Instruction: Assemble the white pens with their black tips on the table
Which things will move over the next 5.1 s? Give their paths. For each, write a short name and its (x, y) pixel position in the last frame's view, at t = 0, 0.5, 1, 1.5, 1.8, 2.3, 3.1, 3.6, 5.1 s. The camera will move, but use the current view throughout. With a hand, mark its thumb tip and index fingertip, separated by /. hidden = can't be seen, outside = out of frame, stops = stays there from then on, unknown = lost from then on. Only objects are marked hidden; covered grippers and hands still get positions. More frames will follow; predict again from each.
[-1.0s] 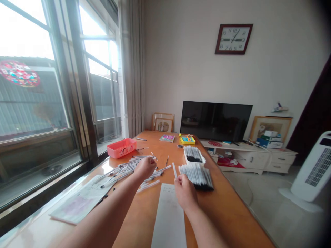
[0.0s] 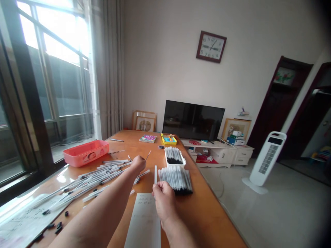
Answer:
white pen barrel: (156, 176) (126, 198) (125, 207) (124, 207) (125, 206) (127, 202) (132, 194) (132, 193) (128, 199)
thin ink refill: (147, 156) (111, 169) (104, 176) (107, 177) (109, 177) (121, 188) hidden hidden hidden
left hand: (147, 164)/(146, 165) (119, 175)/(116, 177) (111, 182)/(108, 185) (114, 184)/(111, 187) (114, 184)/(111, 186) (118, 188)/(119, 187) (109, 205)/(111, 205) (111, 209)/(113, 207) (114, 186)/(114, 187)
right hand: (155, 185)/(155, 188) (130, 212)/(129, 217) (131, 218)/(129, 225) (129, 218)/(126, 222) (130, 217)/(128, 222) (129, 214)/(127, 216) (132, 208)/(132, 207) (134, 208)/(132, 207) (136, 207)/(134, 206)

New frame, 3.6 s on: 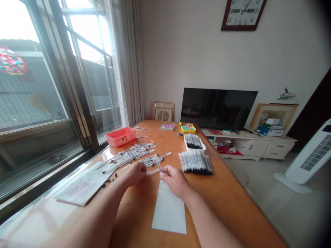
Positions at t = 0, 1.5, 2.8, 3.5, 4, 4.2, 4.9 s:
white pen barrel: (159, 165) (156, 169) (158, 168) (177, 158) (175, 159) stops
left hand: (144, 175)/(145, 174) (146, 157)/(146, 159) (145, 156)/(144, 157) (157, 164)/(155, 165) (162, 168)/(159, 169) (162, 168)/(161, 169) (166, 168)/(165, 172)
right hand: (161, 175)/(160, 175) (163, 174)/(161, 174) (163, 174)/(162, 175) (172, 160)/(174, 162) (171, 160)/(172, 162) (169, 161)/(170, 163) (171, 159)/(167, 162)

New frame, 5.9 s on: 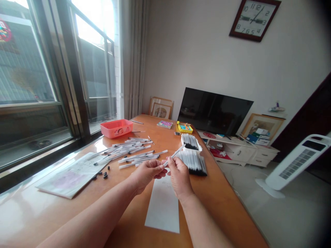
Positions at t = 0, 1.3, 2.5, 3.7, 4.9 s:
white pen barrel: (174, 155) (166, 156) (152, 165) (151, 170) (152, 163)
small black pen end cap: hidden hidden (137, 152) (144, 153) (144, 153)
left hand: (167, 166)/(166, 169) (115, 166)/(117, 163) (136, 152)/(139, 148) (143, 155)/(144, 150) (143, 151)/(144, 151)
right hand: (170, 158)/(166, 163) (163, 166)/(163, 172) (154, 176)/(154, 180) (153, 179)/(153, 184) (157, 170)/(158, 172)

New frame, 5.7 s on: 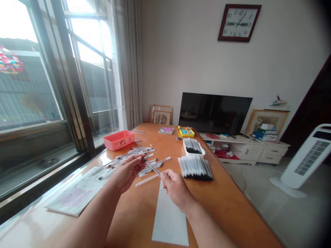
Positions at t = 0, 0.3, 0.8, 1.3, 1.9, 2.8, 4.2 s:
left hand: (143, 159)/(144, 156) (146, 161)/(147, 158) (150, 161)/(151, 157) (146, 158)/(147, 160) (146, 159)/(146, 161) stops
right hand: (162, 173)/(162, 181) (163, 172)/(162, 181) (162, 170)/(161, 176) (162, 170)/(161, 177) (162, 170)/(158, 180) (163, 169)/(158, 180) (171, 165)/(171, 168)

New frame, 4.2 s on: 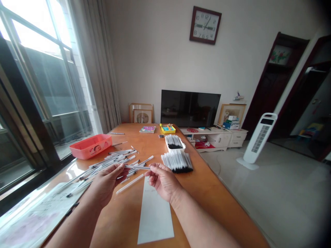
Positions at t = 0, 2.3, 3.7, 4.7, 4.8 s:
left hand: (126, 166)/(126, 167) (113, 164)/(115, 169) (118, 186)/(121, 184) (137, 186)/(138, 184) (137, 186)/(138, 183)
right hand: (152, 165)/(153, 168) (169, 165)/(170, 167) (152, 176)/(153, 181) (144, 182)/(140, 182) (143, 183)/(140, 183)

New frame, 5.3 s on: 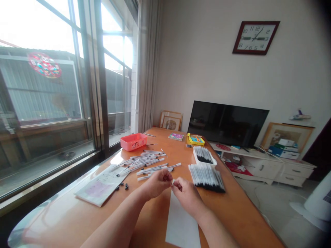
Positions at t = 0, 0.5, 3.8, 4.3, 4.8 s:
small white paper scrap: (173, 182) (171, 192) stops
left hand: (172, 184)/(171, 182) (170, 172)/(168, 172) (174, 150)/(173, 148) (176, 155)/(175, 153) unknown

